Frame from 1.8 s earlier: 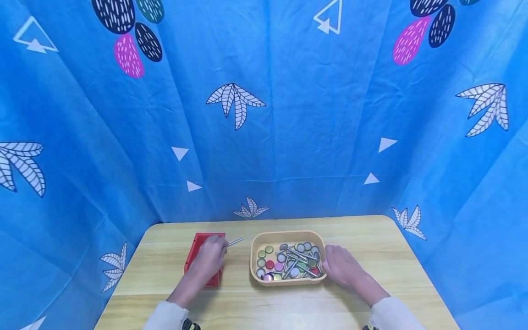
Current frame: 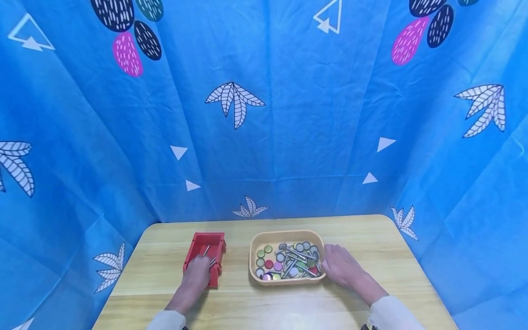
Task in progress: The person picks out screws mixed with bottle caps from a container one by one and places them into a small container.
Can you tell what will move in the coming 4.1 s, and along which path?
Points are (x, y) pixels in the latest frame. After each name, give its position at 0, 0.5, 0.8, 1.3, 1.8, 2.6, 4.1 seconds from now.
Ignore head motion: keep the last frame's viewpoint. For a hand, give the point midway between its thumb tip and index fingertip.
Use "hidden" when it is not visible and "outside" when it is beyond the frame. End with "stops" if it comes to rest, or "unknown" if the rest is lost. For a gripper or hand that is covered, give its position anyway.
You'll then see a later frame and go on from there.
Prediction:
silver screw: hidden hidden hidden hidden hidden (275, 266) (267, 255)
left hand: (206, 270) (204, 259) (213, 251) (243, 246) (263, 258) (269, 272) (260, 261)

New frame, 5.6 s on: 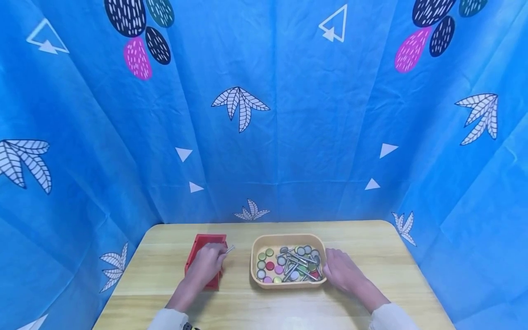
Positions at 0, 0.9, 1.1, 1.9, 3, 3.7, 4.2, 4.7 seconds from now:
silver screw: (228, 251) (211, 262) (212, 264) hidden (211, 267) stops
left hand: (224, 255) (206, 264) (206, 269) (209, 260) (260, 246) (274, 253) stops

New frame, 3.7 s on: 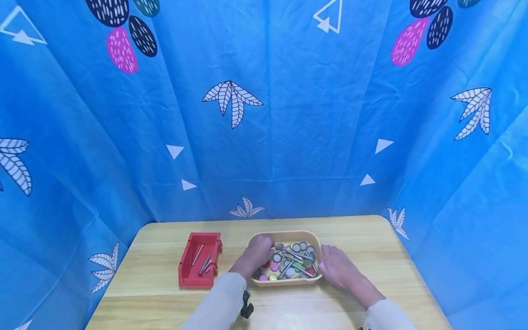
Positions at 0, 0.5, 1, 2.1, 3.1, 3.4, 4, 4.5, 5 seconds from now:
long silver screw: hidden (279, 251) (278, 251) (271, 243) (264, 239) (257, 240) (246, 245) (232, 247) (216, 250)
left hand: (269, 251) (269, 255) (269, 254) (260, 251) (251, 247) (245, 246) (233, 251) (222, 254) (206, 259)

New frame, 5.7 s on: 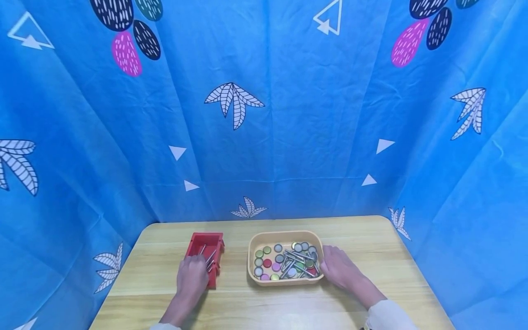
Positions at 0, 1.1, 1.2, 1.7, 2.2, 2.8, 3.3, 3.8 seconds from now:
left hand: (198, 268) (204, 258) (205, 256) (231, 243) (255, 246) (274, 261) (278, 270) (278, 271)

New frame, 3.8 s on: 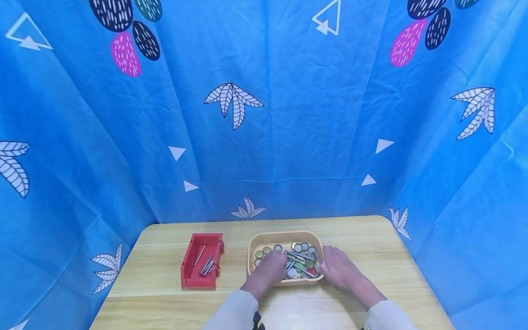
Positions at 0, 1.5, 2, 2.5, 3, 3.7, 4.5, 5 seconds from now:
silver screw: (285, 264) (281, 259) (273, 255) (261, 250) (247, 247) (222, 243) (205, 251) (209, 261)
left hand: (278, 272) (275, 262) (266, 260) (252, 254) (239, 250) (217, 251) (196, 256) (205, 268)

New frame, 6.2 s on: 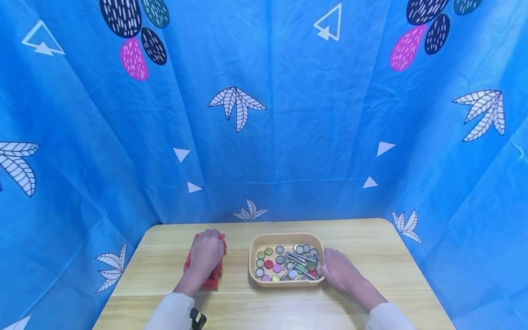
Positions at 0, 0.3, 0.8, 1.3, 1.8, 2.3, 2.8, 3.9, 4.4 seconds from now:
silver screw: hidden hidden (286, 262) (286, 262) (286, 262) (286, 262) (285, 259) (274, 251) (265, 249)
left hand: (214, 242) (230, 231) (262, 239) (275, 257) (276, 265) (278, 269) (277, 264) (263, 252) (255, 252)

